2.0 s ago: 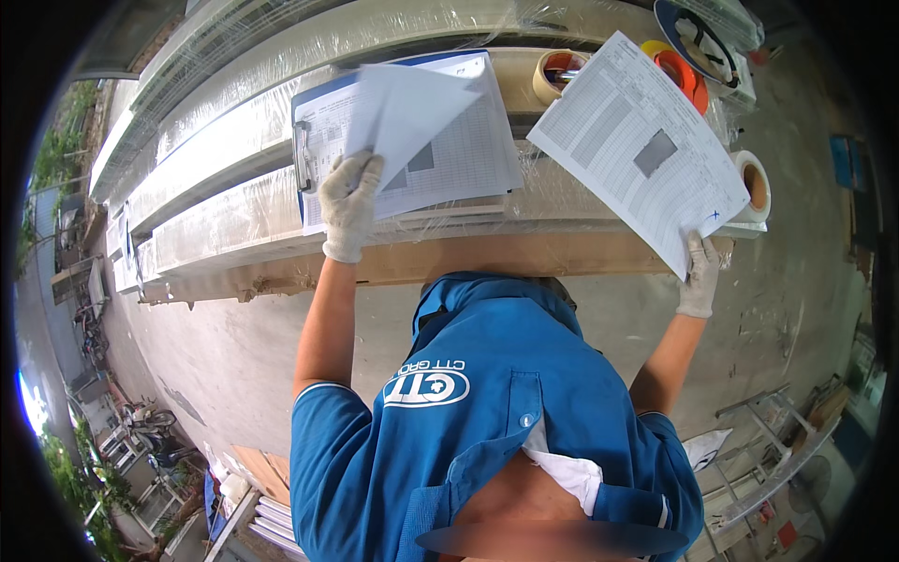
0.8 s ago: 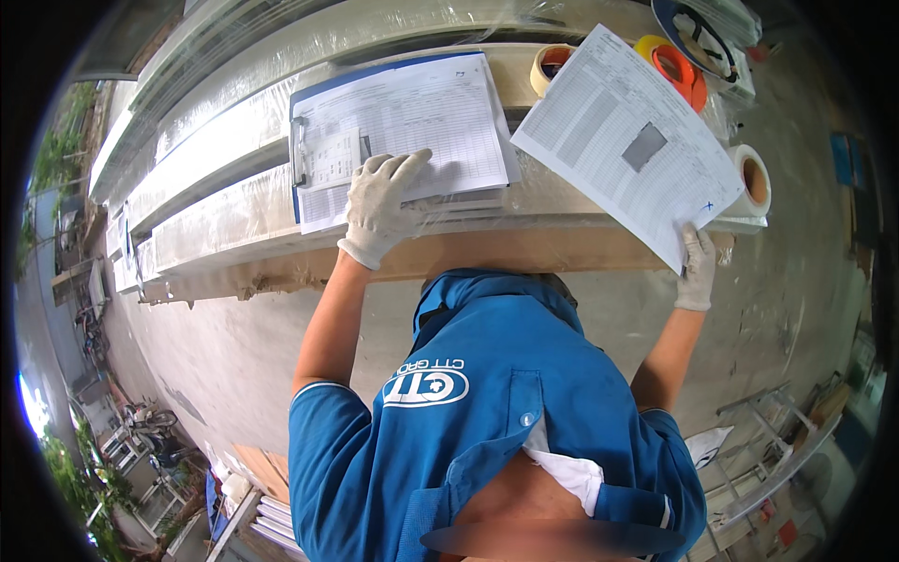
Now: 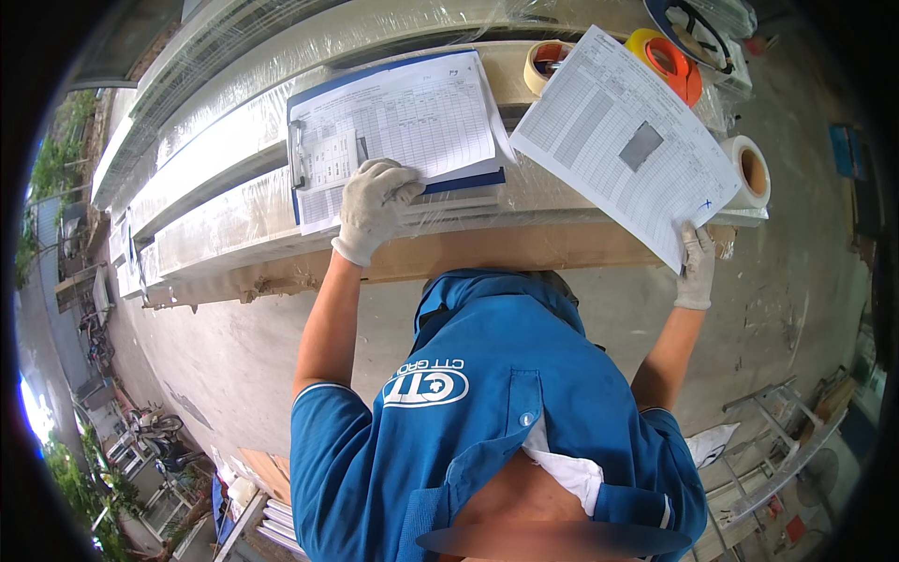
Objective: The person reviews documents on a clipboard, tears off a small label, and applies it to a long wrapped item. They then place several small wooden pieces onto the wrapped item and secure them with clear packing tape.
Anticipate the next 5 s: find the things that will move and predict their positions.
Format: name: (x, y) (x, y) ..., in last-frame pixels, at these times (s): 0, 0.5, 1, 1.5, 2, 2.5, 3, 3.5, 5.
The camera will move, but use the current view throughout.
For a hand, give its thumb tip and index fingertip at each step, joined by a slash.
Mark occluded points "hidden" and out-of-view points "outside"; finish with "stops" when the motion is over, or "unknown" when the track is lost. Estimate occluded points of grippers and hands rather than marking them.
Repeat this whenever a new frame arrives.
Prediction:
loose printed sheet with grey diagram and blue X: (627, 142) (626, 143) (583, 183) (599, 178) (610, 176) (619, 177) (619, 181) (615, 180) (647, 88)
stack of printed clipboard pages: (396, 131) (398, 132) (351, 105) (394, 135) (394, 132) (397, 131) (396, 130) (395, 130) (352, 104)
left hand: (419, 187)/(416, 176) (406, 174)/(399, 164) (328, 162)/(333, 166) (406, 179)/(422, 157) (427, 190)/(427, 166) (435, 193)/(437, 162) (434, 185)/(430, 168) (417, 171)/(411, 164) (360, 158)/(345, 150)
right hand: (686, 223)/(679, 212) (687, 223)/(678, 214) (666, 233)/(658, 229) (675, 233)/(667, 227) (681, 236)/(673, 231) (687, 241)/(678, 232) (685, 245)/(677, 238) (682, 244)/(674, 238) (728, 166)/(724, 156)

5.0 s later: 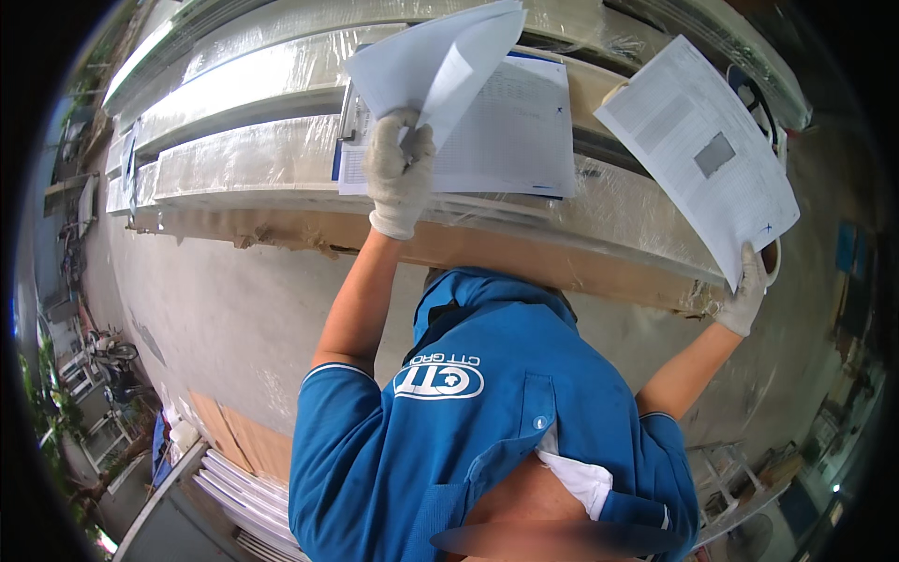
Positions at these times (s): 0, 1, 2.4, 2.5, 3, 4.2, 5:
loose printed sheet with grey diagram and blue X: (701, 152) (702, 230) (681, 231) (680, 230) (678, 228) (662, 248) (620, 191)
stack of printed clipboard pages: (435, 73) (460, 116) (463, 118) (462, 118) (464, 115) (467, 116) (400, 69)
left hand: (424, 131)/(413, 117) (477, 190)/(482, 163) (476, 193)/(477, 176) (477, 192)/(477, 176) (477, 179)/(478, 171) (476, 184)/(469, 162) (385, 127)/(379, 118)
right hand: (752, 244)/(748, 232) (725, 311)/(715, 305) (712, 309)/(705, 301) (711, 308)/(704, 301) (710, 307)/(703, 298) (704, 320)/(697, 311) (695, 262)/(688, 253)

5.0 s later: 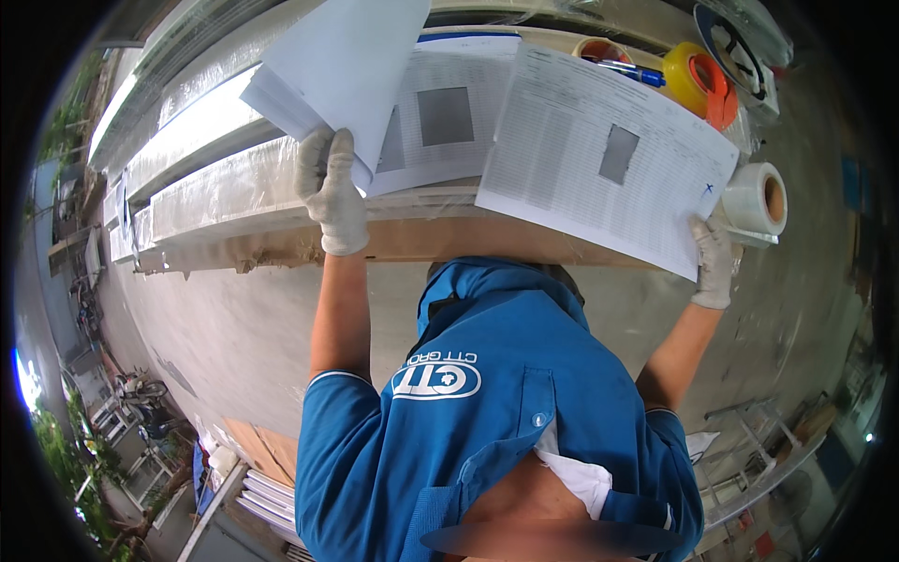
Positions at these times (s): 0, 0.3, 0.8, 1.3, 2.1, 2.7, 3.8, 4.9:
loose printed sheet with grey diagram and blue X: (604, 155) (581, 132) (557, 70) (558, 87) hidden hidden hidden hidden
stack of printed clipboard pages: (344, 77) (339, 81) (416, 111) (428, 110) (313, 77) (324, 74) (429, 112) (429, 112)
small white printed label: (353, 130) (353, 130) (353, 130) hidden hidden hidden (369, 127) (614, 120)
left hand: (342, 135)/(336, 128) (348, 139)/(341, 132) (423, 188)/(413, 166) (431, 164)/(397, 105) (347, 134)/(338, 119) (353, 146)/(343, 122) (329, 117)/(319, 121) (319, 140)/(306, 127)
right hand: (694, 217)/(687, 209) (680, 184)/(673, 177) (562, 102)/(554, 102) (553, 91)/(540, 93) (343, 9)/outside outside (545, 97)/(539, 94) (626, 132)/(641, 98)

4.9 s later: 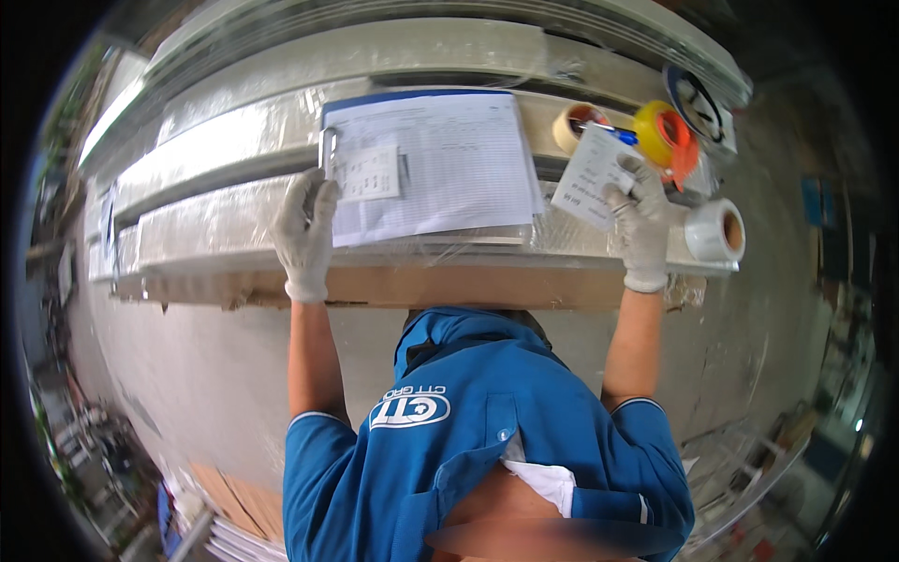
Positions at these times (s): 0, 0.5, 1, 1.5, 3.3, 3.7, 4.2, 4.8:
small white printed label: (596, 177) (599, 299) (646, 463) (676, 503) (675, 558) (674, 561) outside (678, 556)
left hand: (336, 183)/(322, 168) (579, 312)/(576, 301) (654, 452)/(650, 443) (681, 499)/(676, 495) (683, 556)/(684, 553) stops
right hand: (607, 187)/(619, 157) (603, 311)/(647, 269) (658, 464)/(660, 456) (670, 510)/(665, 503) (673, 555)/(673, 555) (672, 558)/outside outside outside/(675, 560)

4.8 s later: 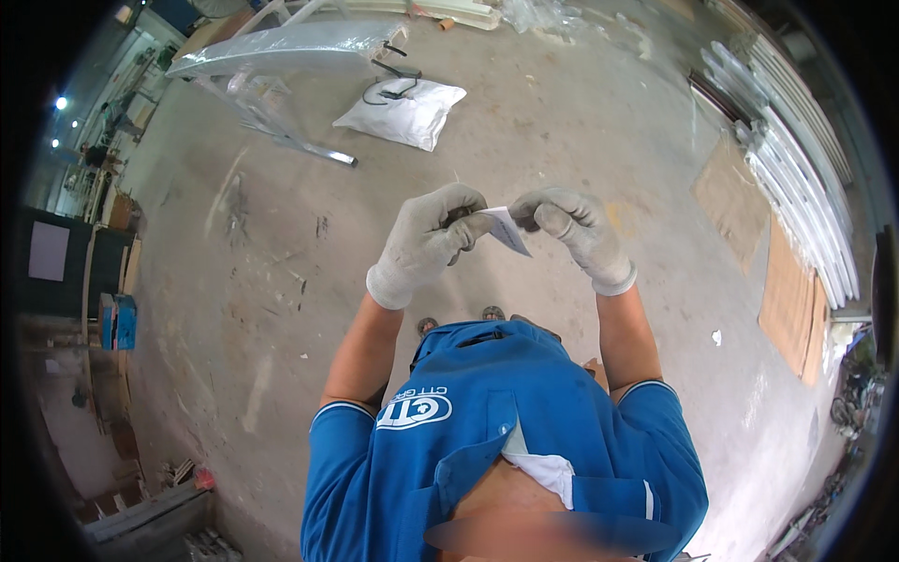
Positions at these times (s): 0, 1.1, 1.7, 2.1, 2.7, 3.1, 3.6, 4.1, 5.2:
small white printed label: (506, 229) (499, 182) (497, 170) (495, 169) (497, 174) (497, 176) (498, 180) (497, 183) (498, 194)
left hand: (486, 222)/(480, 222) (497, 214)/(484, 167) (477, 198)/(483, 188) (465, 196)/(483, 189) (464, 196)/(485, 195) (462, 199)/(486, 197) (474, 210)/(487, 201) (486, 221)/(487, 204) (481, 216)/(482, 209)
right hand: (536, 210)/(515, 206) (506, 215)/(498, 198) (498, 223)/(493, 189) (499, 224)/(493, 191) (501, 230)/(495, 199) (503, 233)/(496, 202) (504, 238)/(497, 204) (504, 238)/(497, 205) (504, 210)/(508, 174)

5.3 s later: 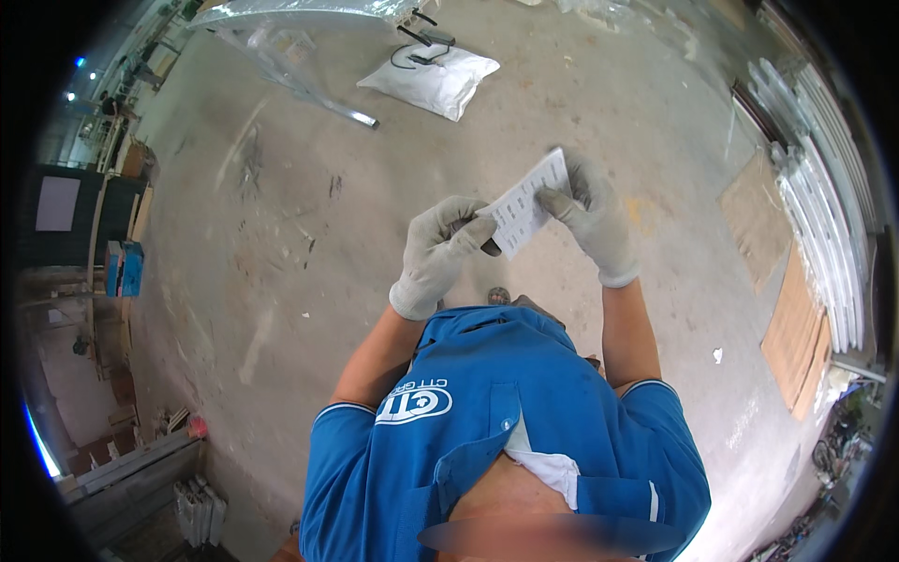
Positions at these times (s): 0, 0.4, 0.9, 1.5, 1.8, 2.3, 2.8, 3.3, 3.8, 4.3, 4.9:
small white printed label: (525, 204) (527, 207) (532, 208) (527, 286) (526, 287) (526, 274) (519, 210) (398, 181) (252, 183) (243, 162) (258, 91)
left hand: (489, 223)/(495, 213) (474, 204)/(499, 201) (499, 193)/(503, 181) (533, 237)/(534, 237) (533, 239)/(533, 239) (532, 220)/(530, 206) (483, 176)/(497, 170) (352, 183)/(381, 177) (239, 189)/(254, 185) (213, 170)/(231, 161) (252, 89)/(253, 84)
right hand: (540, 189)/(549, 163) (548, 190)/(545, 177) (557, 215)/(554, 196) (557, 240)/(545, 235) (556, 243)/(545, 237) (550, 225)/(535, 219) (541, 194)/(532, 190) (416, 158)/(412, 159) (258, 160)/(271, 159) (251, 144)/(253, 138) (261, 84)/(257, 76)

